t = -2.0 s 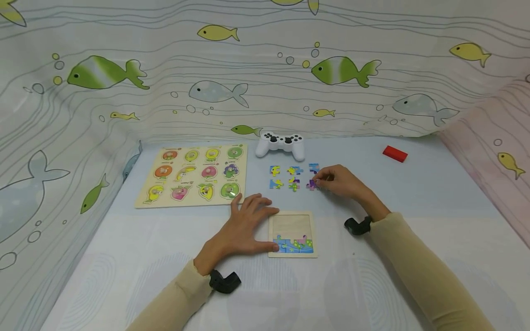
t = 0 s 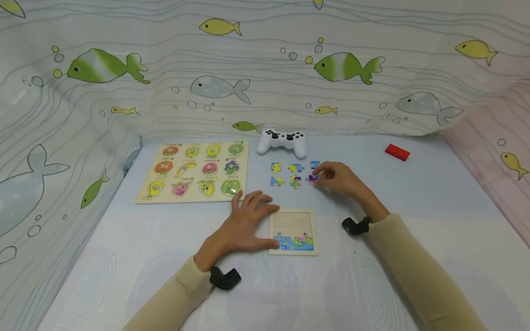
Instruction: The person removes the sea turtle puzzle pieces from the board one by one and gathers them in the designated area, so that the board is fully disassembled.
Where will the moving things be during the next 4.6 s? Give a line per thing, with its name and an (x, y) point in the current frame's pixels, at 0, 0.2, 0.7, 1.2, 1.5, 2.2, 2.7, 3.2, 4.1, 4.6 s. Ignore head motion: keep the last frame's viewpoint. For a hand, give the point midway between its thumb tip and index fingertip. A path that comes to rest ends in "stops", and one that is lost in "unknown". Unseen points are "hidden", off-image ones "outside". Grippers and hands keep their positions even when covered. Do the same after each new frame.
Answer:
blue corner jigsaw piece: (282, 243) (282, 243) (282, 243) (282, 243) (282, 243) (282, 243) (282, 243) (280, 243) (279, 242) (283, 226)
right hand: (309, 181) (303, 191) (284, 229) (277, 241) (277, 244) (277, 244) (278, 242) (278, 242) (274, 241) (280, 224)

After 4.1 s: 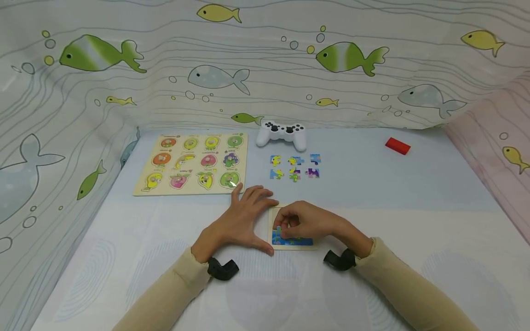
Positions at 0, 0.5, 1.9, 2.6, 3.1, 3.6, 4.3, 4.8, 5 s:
blue corner jigsaw piece: (278, 235) (283, 219) (278, 189) stops
right hand: (274, 235) (280, 218) (272, 186) (270, 192) (269, 192) (270, 190) (287, 226) (288, 236) (288, 237)

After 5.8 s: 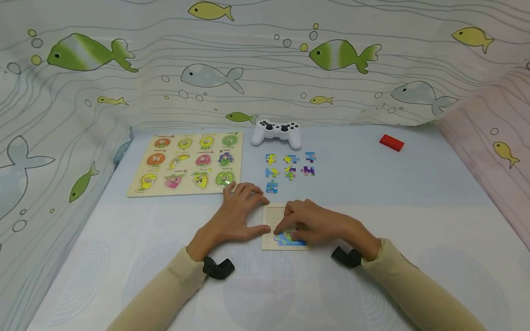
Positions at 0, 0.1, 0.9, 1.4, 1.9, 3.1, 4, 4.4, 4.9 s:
blue and green edge jigsaw piece: (286, 239) (286, 239) (285, 238) (286, 239) (287, 239) (291, 210) (292, 192) stops
right hand: (279, 237) (279, 237) (280, 238) (281, 238) (283, 241) (287, 209) (289, 193) stops

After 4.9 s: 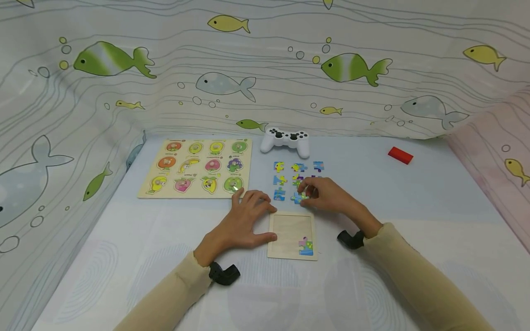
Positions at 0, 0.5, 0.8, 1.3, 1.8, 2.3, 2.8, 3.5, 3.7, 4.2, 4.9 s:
right hand: (296, 200) (296, 200) (295, 198) (296, 197) (299, 202) (297, 234) (298, 248) stops

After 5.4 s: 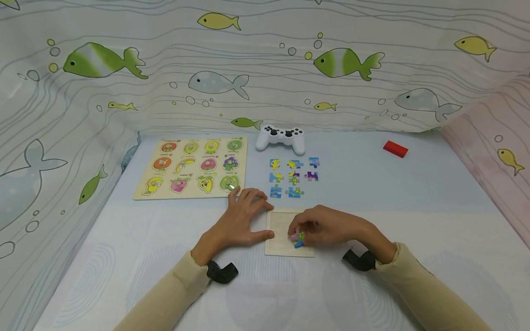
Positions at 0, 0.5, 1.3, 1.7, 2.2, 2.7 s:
pink, green and blue corner jigsaw piece: (299, 238) (298, 228) (315, 201) (317, 195) (316, 192) hidden
right hand: (292, 241) (292, 229) (310, 203) (312, 195) (310, 191) unknown

